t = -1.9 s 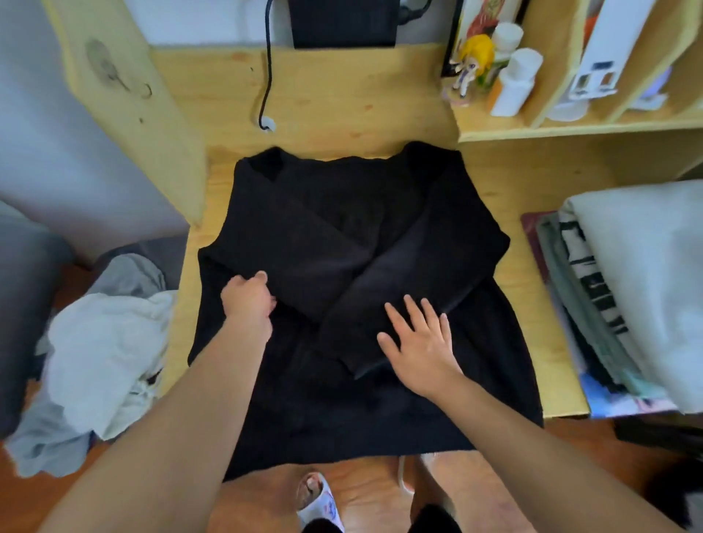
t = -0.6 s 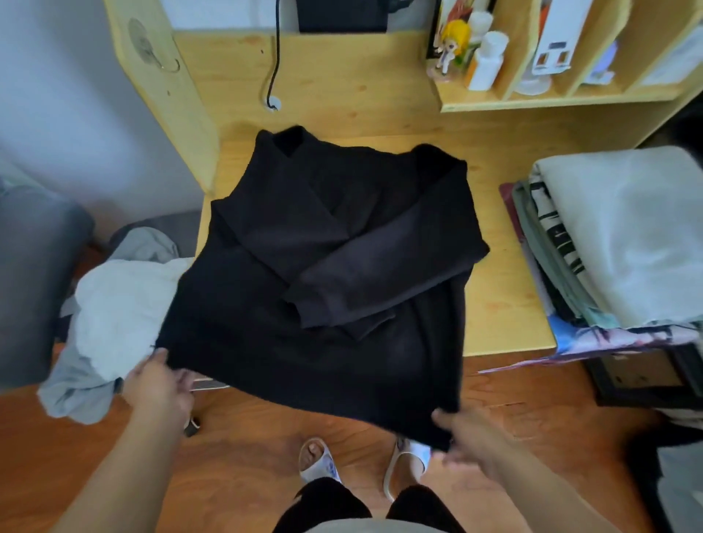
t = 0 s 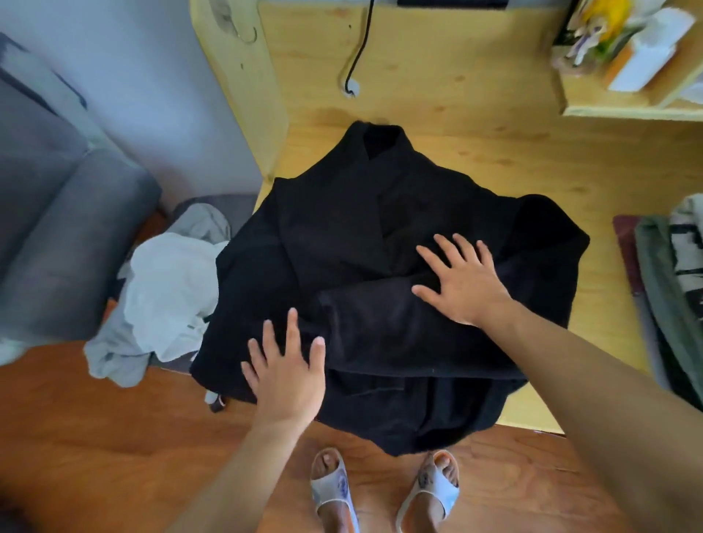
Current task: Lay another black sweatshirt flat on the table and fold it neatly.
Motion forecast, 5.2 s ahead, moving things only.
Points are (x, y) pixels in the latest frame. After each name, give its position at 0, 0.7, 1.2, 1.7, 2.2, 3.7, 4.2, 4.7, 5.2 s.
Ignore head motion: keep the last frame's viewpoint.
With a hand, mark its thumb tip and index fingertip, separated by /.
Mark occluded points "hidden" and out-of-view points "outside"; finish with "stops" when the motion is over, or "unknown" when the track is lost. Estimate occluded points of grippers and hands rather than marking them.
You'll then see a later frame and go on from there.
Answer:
black sweatshirt: (384, 286) (438, 297) (440, 292) (438, 286) (418, 291) (436, 259) (432, 270) stops
left hand: (313, 341)/(292, 314) (366, 232)/(359, 205) (300, 374)/(284, 342) (284, 375)/(295, 392) (242, 364)/(256, 365) (328, 170)/(331, 164) (415, 289)/(406, 260) (315, 211)/(317, 197) (313, 224)/(308, 197)
right hand: (415, 285)/(424, 247) (482, 307)/(506, 281) (494, 306)/(509, 286) (534, 410)/(524, 413) (521, 418)/(518, 408) (546, 194)/(542, 206) (481, 263)/(497, 243) (457, 209)/(462, 211) (462, 214)/(472, 205)

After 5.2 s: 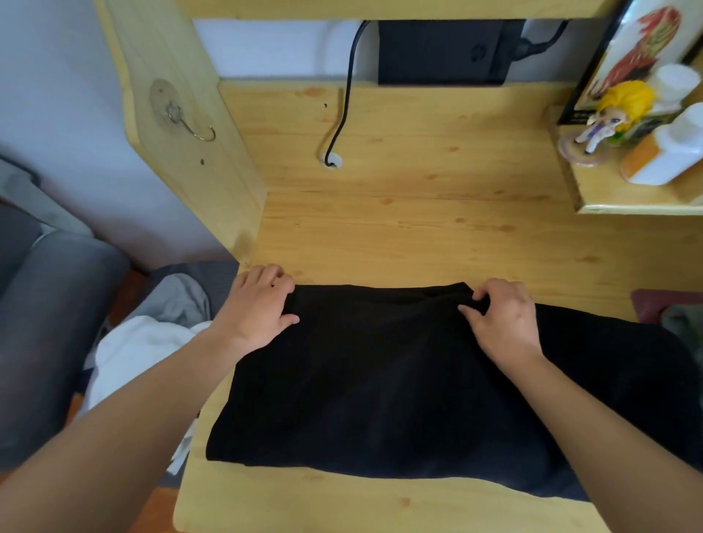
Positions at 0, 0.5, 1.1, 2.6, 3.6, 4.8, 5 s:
black sweatshirt: (434, 385) (439, 396) (431, 389) (423, 387) (410, 385) (443, 387) (443, 387)
left hand: (298, 320)/(291, 287) (298, 320)/(301, 282) (288, 286)/(286, 278) (493, 412)/(475, 366) (472, 404)/(457, 363) (455, 406)/(436, 364) (377, 371)/(358, 333)
right hand: (466, 305)/(476, 297) (482, 352)/(469, 346) (462, 287)/(472, 281) (625, 442)/(654, 424) (696, 494)/outside (549, 374)/(564, 346) (562, 364)/(580, 342)

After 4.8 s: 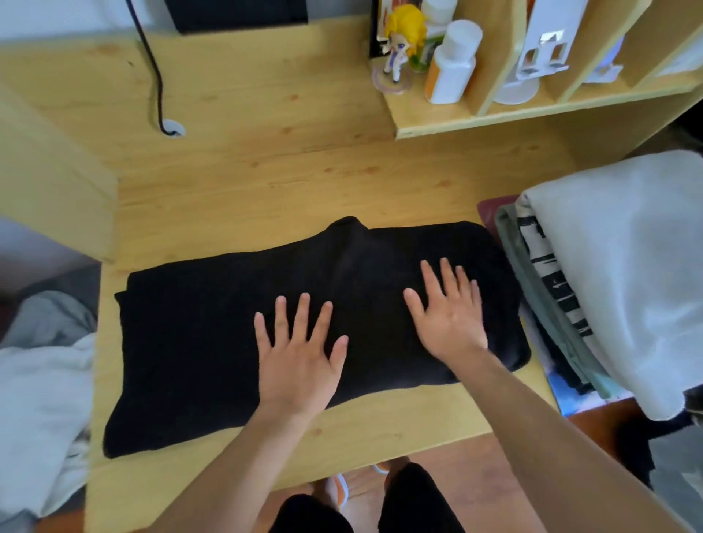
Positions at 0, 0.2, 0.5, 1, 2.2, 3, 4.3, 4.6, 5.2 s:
black sweatshirt: (324, 330) (324, 330) (324, 330) (324, 330) (342, 315) (367, 323) (386, 344) (379, 343) (366, 350)
left hand: (339, 337)/(322, 307) (262, 327)/(244, 299) (239, 293)/(223, 262) (157, 355)/(112, 343) (389, 312)/(333, 243) (348, 419)/(296, 364) (375, 348)/(357, 305) (390, 385)/(386, 344) (345, 397)/(280, 358)
right hand: (410, 287)/(425, 262) (422, 277)/(439, 255) (314, 270)/(328, 233) (282, 310)/(288, 272) (446, 281)/(431, 288) (438, 293)/(436, 297) (454, 315)/(471, 277) (408, 303)/(417, 271) (427, 340)/(449, 298)

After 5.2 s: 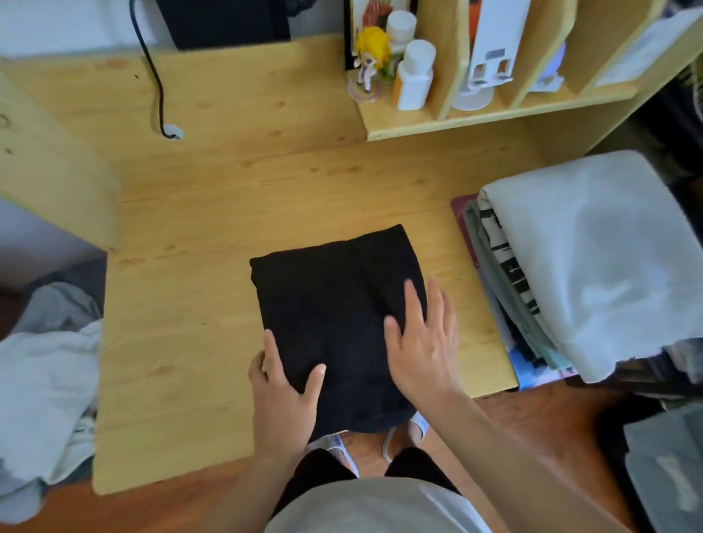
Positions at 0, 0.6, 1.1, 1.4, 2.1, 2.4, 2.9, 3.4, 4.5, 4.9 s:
black sweatshirt: (343, 327) (346, 344) (345, 354) (325, 308) (601, 312) outside (651, 264) (605, 246) stops
left hand: (322, 366)/(265, 333) (314, 375)/(302, 376) (297, 390)/(254, 349) (380, 324)/(351, 307) outside outside (651, 261)/(620, 242) (628, 213)/(610, 160) (653, 155)/(626, 122) (633, 195)/(601, 159)
right hand: (391, 315)/(412, 279) (392, 366)/(426, 357) (400, 385)/(395, 378) (283, 422)/(292, 345) outside/(690, 334) outside outside outside outside/(692, 87) (648, 181)/(654, 137)

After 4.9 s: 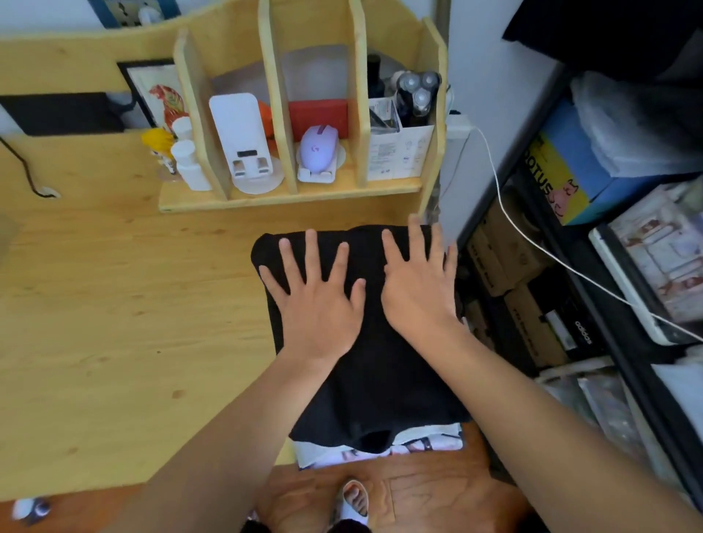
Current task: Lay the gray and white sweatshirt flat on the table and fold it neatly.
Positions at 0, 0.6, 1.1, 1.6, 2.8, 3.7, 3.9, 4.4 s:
left hand: (356, 278)/(338, 244) (221, 368)/(215, 334) outside outside unknown
right hand: (387, 267)/(392, 227) (281, 308)/(283, 282) outside outside unknown

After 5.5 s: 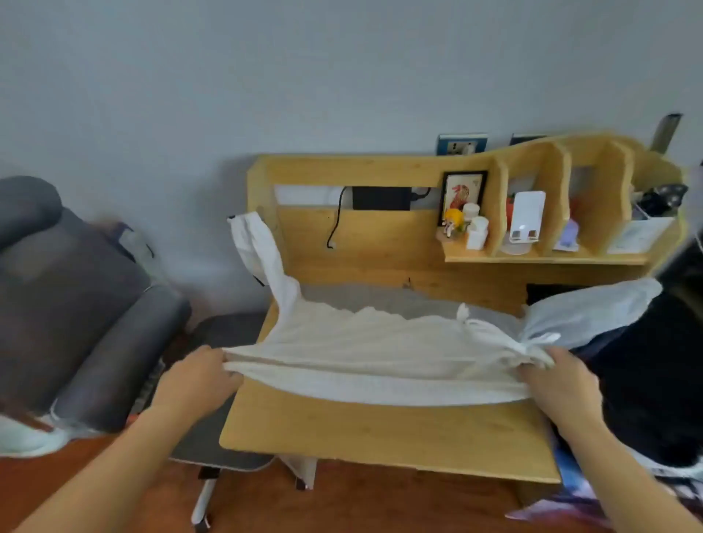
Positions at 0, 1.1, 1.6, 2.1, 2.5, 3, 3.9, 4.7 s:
gray and white sweatshirt: (401, 341) (379, 178) (375, 369) (375, 385) (365, 364) (347, 310) (366, 340) (387, 320)
left hand: (234, 375)/(225, 379) (172, 64)/(155, 59) (236, 431)/(244, 414) (235, 504)/(237, 480) (306, 413)/(313, 379) (303, 391)/(317, 365) (347, 388)/(348, 364) (371, 378)/(381, 356)
right hand: (524, 363)/(530, 366) (702, 50)/(683, 21) (505, 452)/(501, 446) (533, 505)/(535, 507) (478, 356)/(486, 351) (488, 281)/(482, 265) (493, 333)/(492, 327) (534, 295)/(537, 288)

